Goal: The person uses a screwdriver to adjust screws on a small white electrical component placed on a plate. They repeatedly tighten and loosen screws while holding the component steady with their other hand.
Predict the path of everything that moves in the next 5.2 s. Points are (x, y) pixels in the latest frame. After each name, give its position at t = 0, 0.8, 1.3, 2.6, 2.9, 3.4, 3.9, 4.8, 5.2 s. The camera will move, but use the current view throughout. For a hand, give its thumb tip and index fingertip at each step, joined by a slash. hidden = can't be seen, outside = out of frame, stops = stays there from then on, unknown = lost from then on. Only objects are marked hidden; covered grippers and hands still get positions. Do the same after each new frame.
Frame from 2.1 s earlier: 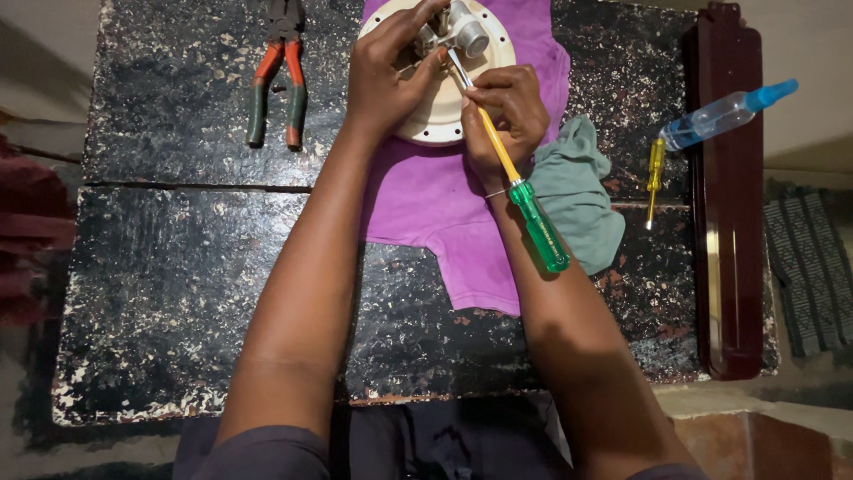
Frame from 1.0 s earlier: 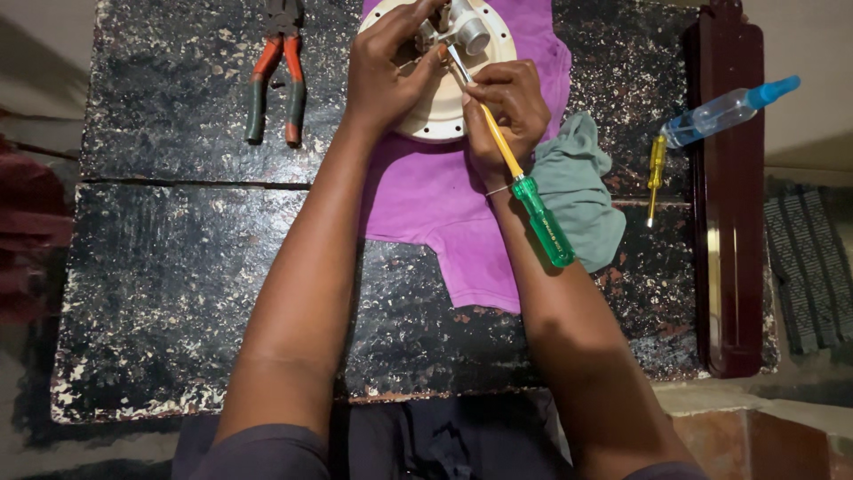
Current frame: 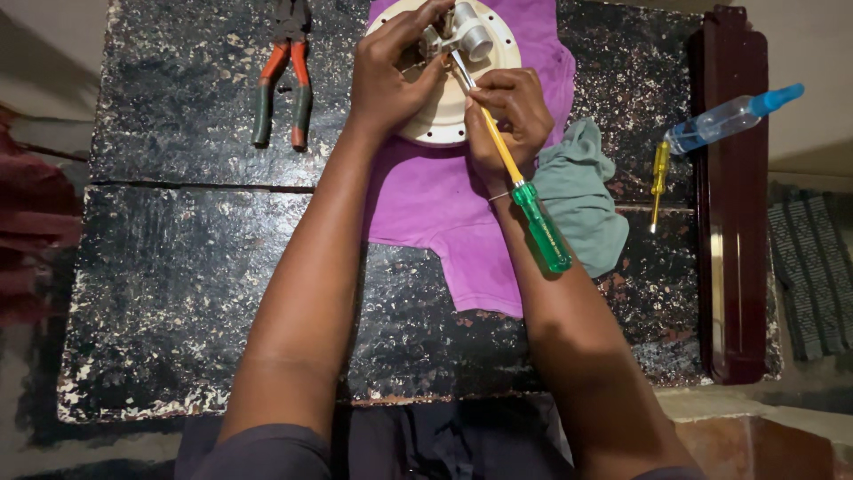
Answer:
green-handled screwdriver with yellow shaft: (514, 175) (528, 165) (541, 153) (527, 164) (537, 153) (546, 145) (529, 168) (485, 151) (485, 149)
silver cylindrical capacitor with white clamp: (472, 32) (467, 27) (468, 25) (469, 23) (468, 24) (460, 18) (464, 21) (469, 34) (469, 40)
left hand: (442, 58)/(439, 3) (442, 59)/outside (443, 57)/outside (447, 57)/outside (443, 57)/(442, 6) (454, 58)/(451, 32) (452, 63)/(451, 37) (449, 56)/outside (445, 62)/(436, 6)
right hand: (471, 102)/(475, 94) (480, 88)/(484, 90) (481, 79)/(480, 81) (461, 87)/(472, 76) (465, 85)/(473, 76) (470, 72)/(479, 66) (491, 77)/(472, 73) (470, 74)/(491, 86) (464, 77)/(492, 85)

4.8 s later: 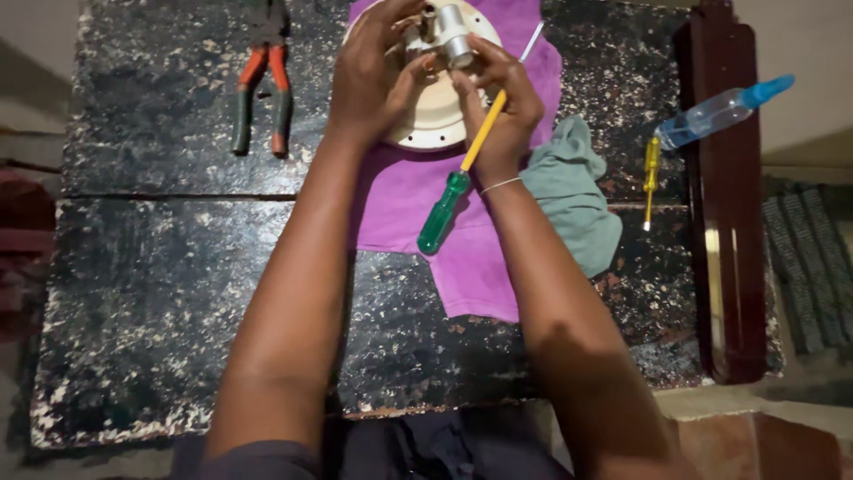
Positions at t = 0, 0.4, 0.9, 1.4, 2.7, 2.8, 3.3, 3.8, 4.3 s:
left hand: (433, 57)/(413, 0) (430, 63)/(419, 7) (434, 62)/(424, 10) (434, 57)/(427, 9) (437, 64)/(422, 16) (436, 65)/(423, 18) (422, 51)/(422, 16) (435, 77)/(426, 11) (424, 55)/(421, 14)
right hand: (456, 74)/(477, 86) (449, 78)/(478, 85) (455, 77)/(480, 91) (454, 72)/(480, 85) (444, 76)/(461, 65) (441, 77)/(462, 70) (440, 78)/(467, 79) (431, 82)/(467, 79) (455, 76)/(482, 86)

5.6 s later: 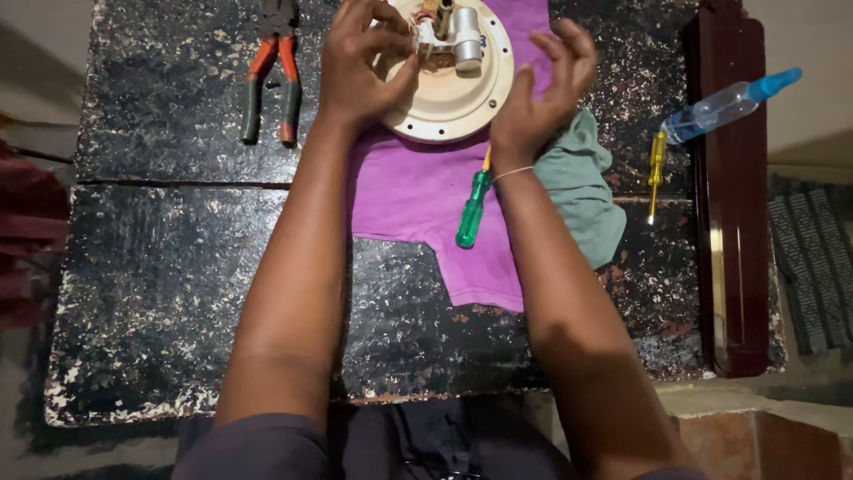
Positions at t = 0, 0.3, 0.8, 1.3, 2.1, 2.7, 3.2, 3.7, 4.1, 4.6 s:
silver cylindrical capacitor with white clamp: (467, 39) (469, 42) (465, 34) (465, 39) (455, 27) (453, 17) (458, 24) (461, 19) (459, 19) (455, 30)
round cream plate with rim holes: (439, 67) (438, 70) (425, 65) (426, 70) (422, 59) (416, 51) (427, 54) (428, 57) (424, 57) (418, 61)
left hand: (412, 61)/(404, 52) (385, 31)/(385, 27) outside/(267, 2) (334, 45)/(341, 41) (425, 52)/(411, 11) (446, 65)/(423, 8) (421, 50)/(412, 2) (434, 53)/(423, 14) (430, 51)/(417, 13) (434, 64)/outside
right hand: (524, 68)/(536, 37) (478, 72)/(486, 54) (461, 68)/(470, 41) (442, 71)/(470, 33) (445, 68)/(457, 39) (447, 67)/(448, 39) (473, 50)/(472, 26) (463, 56)/(465, 36) (475, 48)/(474, 36) (486, 34)/(487, 27)

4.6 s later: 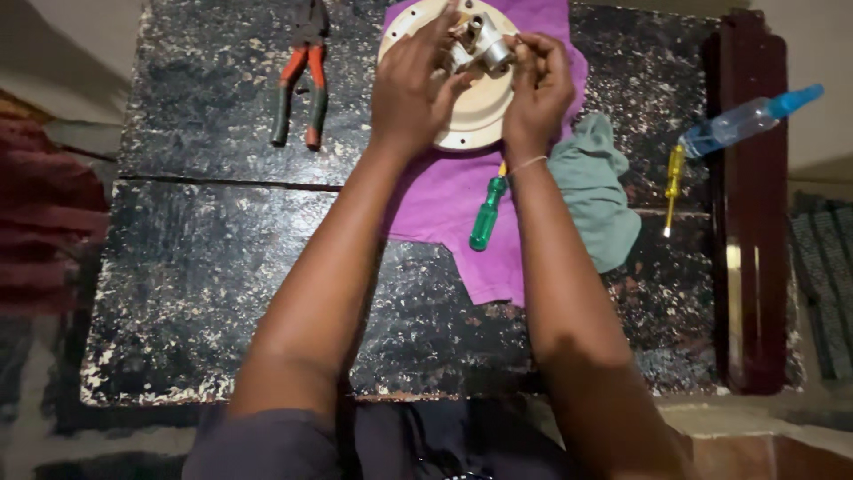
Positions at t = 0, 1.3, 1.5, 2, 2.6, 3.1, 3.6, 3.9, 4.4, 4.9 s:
left hand: (469, 78)/(450, 7) (473, 67)/(458, 12) (472, 67)/(460, 17) stops
right hand: (520, 47)/(521, 40) (531, 47)/(533, 34) (526, 45)/(525, 35) (478, 65)/(484, 55) (478, 64)/(488, 59) (479, 57)/(489, 48) stops

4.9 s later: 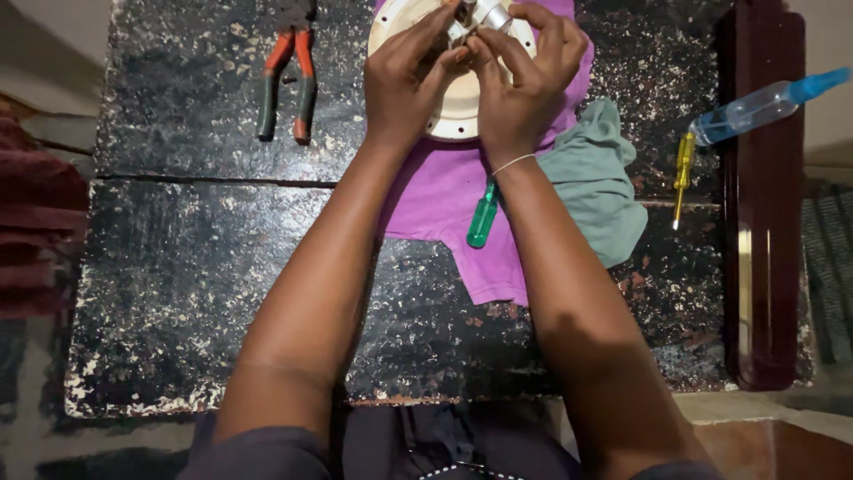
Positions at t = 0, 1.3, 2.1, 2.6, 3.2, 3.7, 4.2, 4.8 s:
green-handled screwdriver with yellow shaft: (492, 184) (492, 184) (492, 184) (492, 184) (502, 166) (617, 115) (579, 144) (623, 146)
left hand: (460, 52)/(450, 2) (462, 55)/(453, 1) (462, 56)/(455, 2) (463, 38)/(447, 26) (463, 45)/outside stops
right hand: (472, 43)/(481, 32) (473, 42)/(484, 29) (475, 45)/(486, 26) (557, 18)/(569, 37) (517, 149)/(507, 136) (578, 97)/(592, 95) (507, 99)/(507, 76) (497, 110)/(498, 86)

